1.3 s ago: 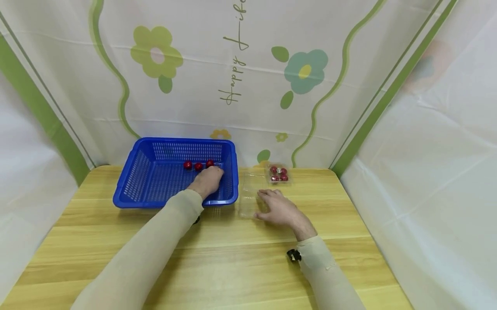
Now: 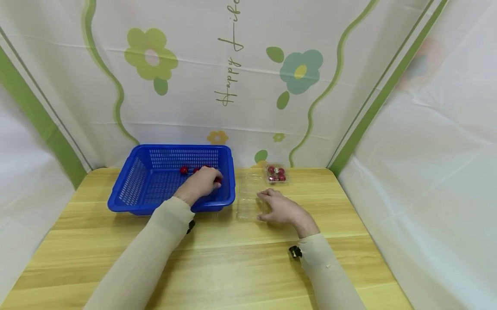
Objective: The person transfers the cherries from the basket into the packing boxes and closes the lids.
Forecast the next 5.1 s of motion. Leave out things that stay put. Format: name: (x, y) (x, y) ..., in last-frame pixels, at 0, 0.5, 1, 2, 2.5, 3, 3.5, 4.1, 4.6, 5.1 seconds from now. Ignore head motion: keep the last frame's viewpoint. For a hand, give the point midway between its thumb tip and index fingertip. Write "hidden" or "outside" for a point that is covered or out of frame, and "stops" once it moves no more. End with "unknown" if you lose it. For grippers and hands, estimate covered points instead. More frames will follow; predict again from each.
red cherry: (217, 180) (221, 177) (231, 179) (250, 196) (257, 207) hidden hidden (248, 209) stops
left hand: (221, 182) (225, 178) (234, 180) (253, 200) (257, 210) (253, 208) (255, 205) (250, 189) (233, 177) (218, 169)

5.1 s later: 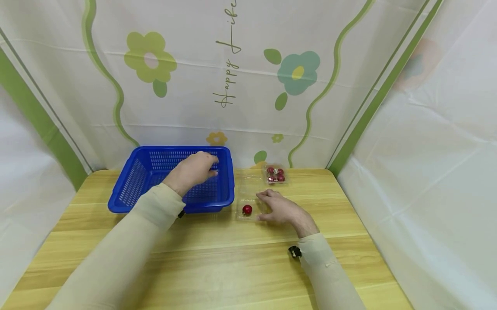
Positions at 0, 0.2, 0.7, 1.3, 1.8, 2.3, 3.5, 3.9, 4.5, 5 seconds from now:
red cherry: (196, 173) (196, 173) (196, 173) (196, 173) (200, 172) (201, 173) (197, 186) (194, 189) hidden hidden
left hand: (217, 170) (213, 166) (199, 164) (195, 173) (198, 179) (197, 181) (196, 194) (196, 195) (192, 194) (191, 197)

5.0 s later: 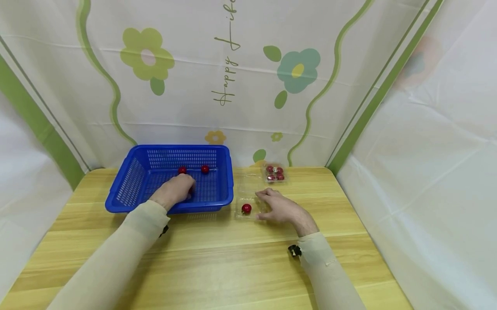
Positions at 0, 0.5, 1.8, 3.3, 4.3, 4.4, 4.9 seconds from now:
red cherry: hidden (199, 185) (225, 181) (255, 208) (256, 212) stops
left hand: (190, 196) (201, 190) (226, 180) (254, 210) (255, 215) (255, 214) (252, 198)

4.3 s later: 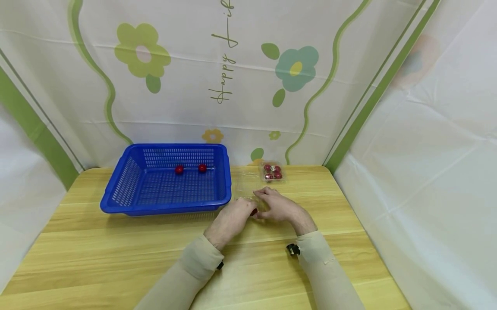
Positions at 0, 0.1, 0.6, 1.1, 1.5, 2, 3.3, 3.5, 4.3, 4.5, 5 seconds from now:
red cherry: (179, 170) (179, 170) (179, 170) (179, 170) (179, 170) (179, 170) hidden hidden hidden (184, 179) (186, 178)
left hand: (253, 215) (253, 213) (250, 197) (237, 186) (222, 182) (205, 174) (187, 174) (187, 175) (183, 179) stops

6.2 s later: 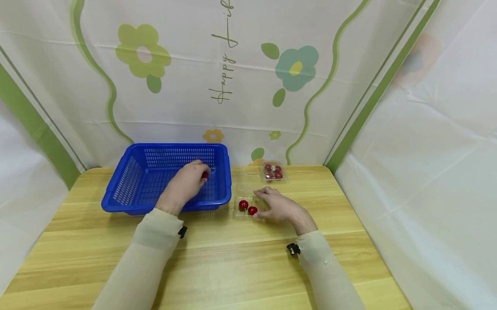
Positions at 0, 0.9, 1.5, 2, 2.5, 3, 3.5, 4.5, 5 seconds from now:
red cherry: (205, 175) (231, 184) (242, 192) hidden hidden hidden (245, 210) stops
left hand: (207, 178) (233, 186) (244, 193) (250, 202) (247, 210) (247, 210) (249, 201) (224, 163) (216, 161)

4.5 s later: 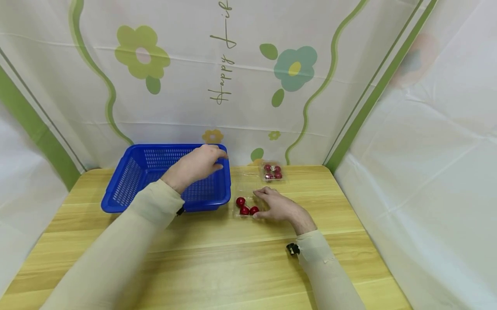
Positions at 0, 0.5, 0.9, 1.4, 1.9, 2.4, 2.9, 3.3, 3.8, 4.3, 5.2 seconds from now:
red cherry: (202, 168) (202, 168) (203, 168) (204, 168) (204, 171) hidden hidden hidden (199, 178) (204, 173) (228, 180)
left hand: (223, 164) (215, 161) (209, 166) (204, 172) (201, 177) (196, 180) (191, 183) (193, 183) (200, 180) (206, 178) (231, 184)

